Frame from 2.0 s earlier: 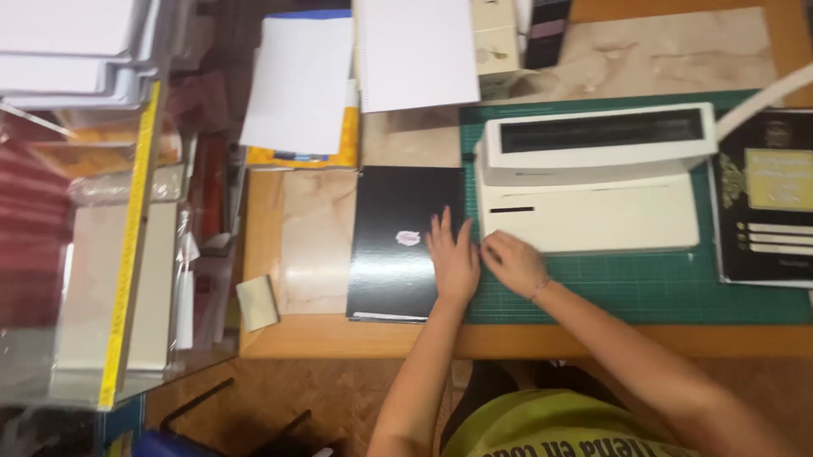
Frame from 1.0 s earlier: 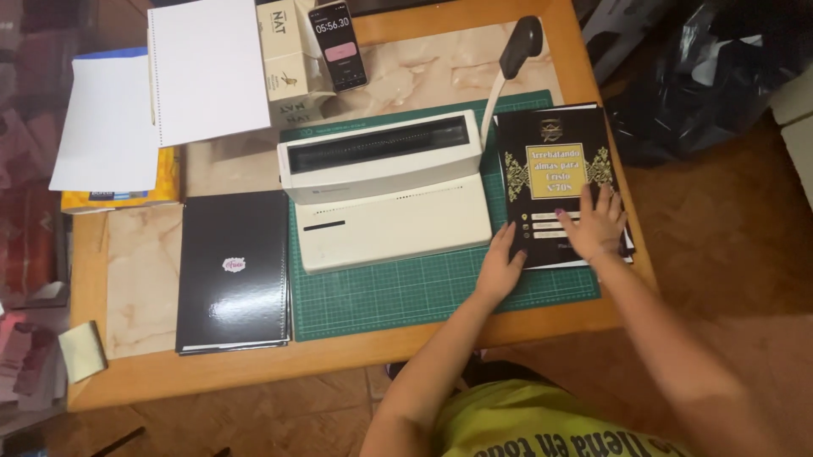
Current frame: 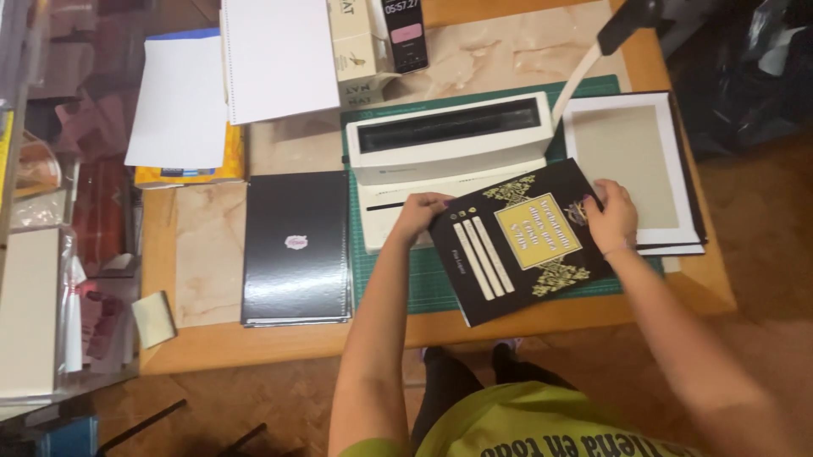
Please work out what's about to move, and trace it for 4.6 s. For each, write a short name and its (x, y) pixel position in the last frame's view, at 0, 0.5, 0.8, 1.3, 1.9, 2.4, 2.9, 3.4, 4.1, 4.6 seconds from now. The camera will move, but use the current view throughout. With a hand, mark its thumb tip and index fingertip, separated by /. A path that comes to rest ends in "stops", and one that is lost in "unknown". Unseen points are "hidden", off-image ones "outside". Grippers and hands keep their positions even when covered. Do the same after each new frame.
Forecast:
black and gold notebook cover with grey inner side: (523, 241) (474, 225) (470, 221) (461, 216) (463, 218) (462, 217) (462, 216) (463, 213) (462, 208) (466, 214)
left hand: (449, 210)/(457, 201) (447, 278)/(450, 230) (426, 283)/(437, 226) (425, 280)/(431, 221) (425, 284)/(427, 225) (425, 281)/(427, 223) (425, 280)/(427, 222) (423, 275)/(423, 226) (423, 272)/(425, 222) (392, 268)/(415, 219)
right hand: (586, 198)/(597, 181) (544, 193)/(556, 183) (538, 196)/(546, 187) (513, 262)/(510, 197) (531, 272)/(510, 205) (529, 270)/(510, 203) (529, 269)/(509, 200) (536, 262)/(522, 200) (529, 258)/(517, 193) (535, 201)/(549, 196)

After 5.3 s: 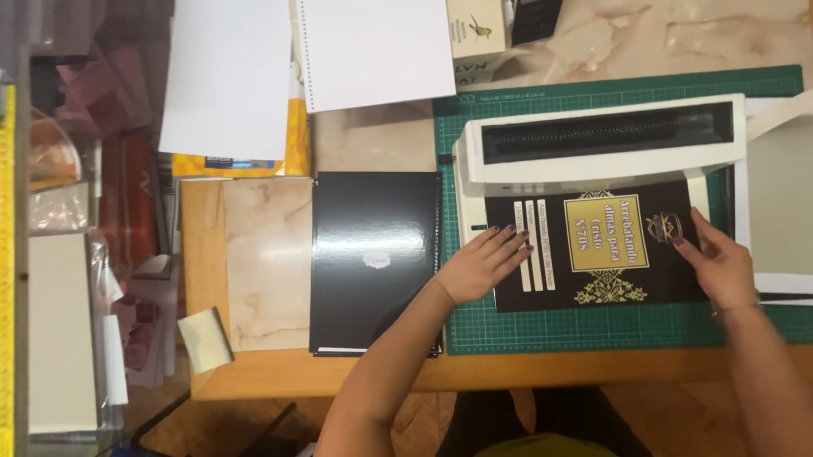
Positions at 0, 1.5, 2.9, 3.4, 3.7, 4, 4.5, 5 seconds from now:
white binding machine lever with black grip: (785, 112) (785, 112) (785, 112) (785, 112) outside outside outside (799, 209)
left hand: (501, 264)/(530, 249) (524, 329)/(528, 240) (513, 315)/(542, 249) (545, 290)/(538, 230) (635, 207)/(655, 154) (637, 202)/(658, 145) (629, 226)/(660, 150) (628, 227)/(656, 153)
right hand: (678, 242)/(695, 210) (682, 305)/(678, 220) (676, 302)/(667, 243) (687, 290)/(679, 229) outside outside outside outside

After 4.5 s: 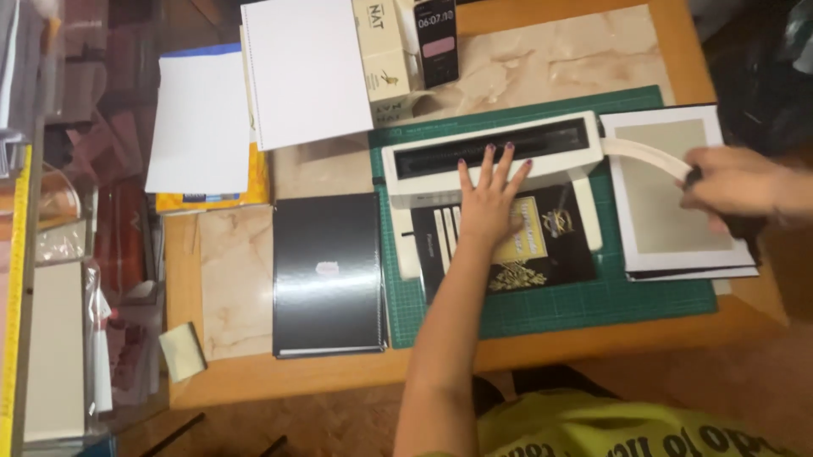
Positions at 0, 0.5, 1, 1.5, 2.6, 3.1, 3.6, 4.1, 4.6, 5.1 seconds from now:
black and gold notebook cover with grey inner side: (511, 241) (511, 241) (511, 241) (511, 241) (511, 241) (511, 241) (511, 241) (506, 240) (502, 248) (522, 260)
white binding machine lever with black grip: (663, 161) (658, 200) (643, 219) (636, 210) (615, 224) (626, 215) (664, 117) (646, 94) stops
left hand: (525, 224)/(530, 161) (524, 225)/(528, 163) (516, 224)/(534, 164) (523, 197)/(544, 154) (522, 182)/(545, 155) (540, 244)/(563, 218) (530, 242)/(532, 213) (511, 294)/(514, 246) (501, 306)/(511, 262) (512, 311)/(531, 288)
right hand: (685, 202)/(685, 196) (669, 251)/(669, 233) (648, 266)/(660, 249) (638, 256)/(647, 258) (612, 278)/(617, 265) (628, 271)/(639, 224) (715, 125)/(667, 87) (594, 166)/(572, 155) (569, 213)/(569, 189) (646, 171)/(596, 160)

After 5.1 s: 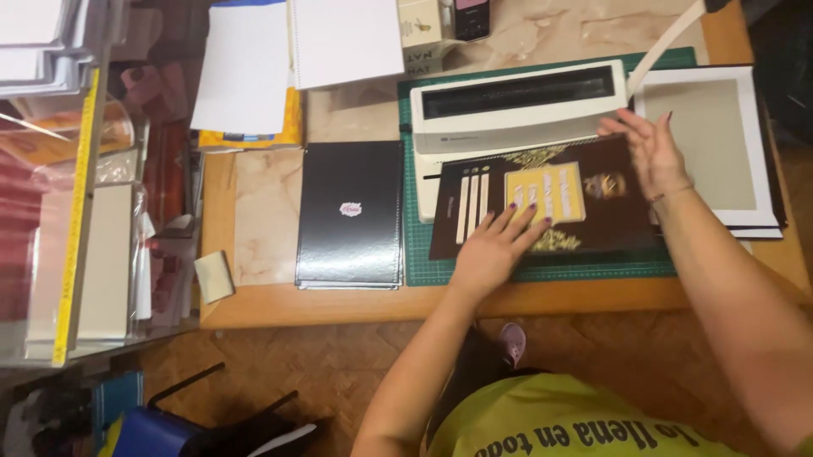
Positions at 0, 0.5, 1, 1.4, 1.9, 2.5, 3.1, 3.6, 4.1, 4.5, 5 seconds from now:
black and gold notebook cover with grey inner side: (540, 201) (390, 168) (354, 218) stops
grey cover board with white border: (701, 147) (701, 147) (701, 147) (701, 147) (701, 147) (695, 151) (631, 196) (546, 204) (529, 192) stops
left hand: (527, 245)/(547, 221) (342, 174)/(326, 164) (318, 216)/(295, 207) (334, 210)/(307, 195) (549, 207)/(554, 189) (646, 215)/(635, 192) (545, 186)/(546, 179) (464, 178)/(466, 161) (481, 256)/(485, 195) (473, 254)/(475, 195) (469, 254)/(480, 193)
right hand: (669, 113)/(620, 109) (454, 204)/(450, 194) (391, 249)/(399, 249) (401, 236)/(409, 241) (610, 180)/(612, 182) (681, 198)/(709, 174) (722, 174)/(763, 148) (632, 214)/(634, 208) (623, 207)/(620, 185) (615, 206)/(610, 186) (616, 204)/(611, 183)

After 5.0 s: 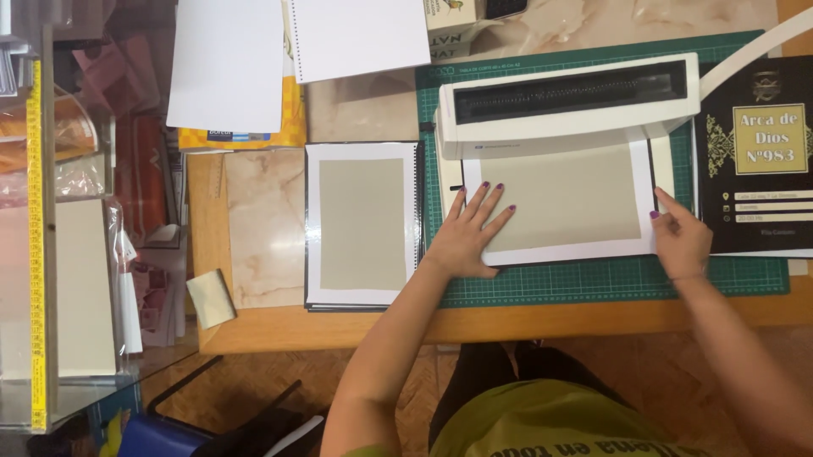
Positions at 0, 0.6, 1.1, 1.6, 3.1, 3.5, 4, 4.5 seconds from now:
left hand: (498, 273)/(514, 207) (502, 271)/(515, 204) (497, 271)/(501, 207) (496, 268)/(502, 205) (494, 269)/(482, 199) stops
right hand: (662, 217)/(659, 192) (638, 255)/(644, 191) (644, 259)/(634, 187) (641, 259)/(636, 188) (646, 185)/(651, 194) (647, 185)/(653, 191) (625, 246)/(631, 194) (643, 260)/(633, 193)

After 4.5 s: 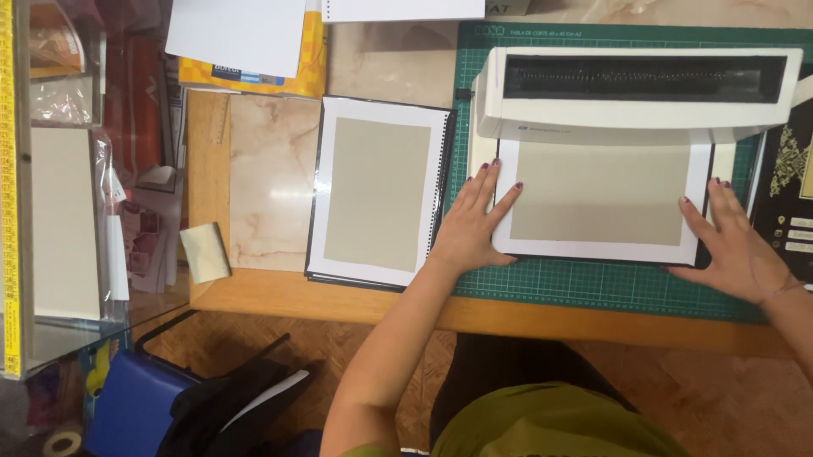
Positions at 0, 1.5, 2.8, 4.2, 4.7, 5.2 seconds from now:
white binding machine lever with black grip: (804, 90) outside (786, 204) outside outside outside
left hand: (514, 263)/(521, 184) (637, 153)/(681, 69) (660, 133)/(673, 42) (648, 242)/(647, 181) (597, 269)/(627, 198) (571, 238)/(598, 216)
right hand: (675, 274)/(683, 200) outside (774, 280)/(789, 250) outside outside (696, 191)/(698, 167)

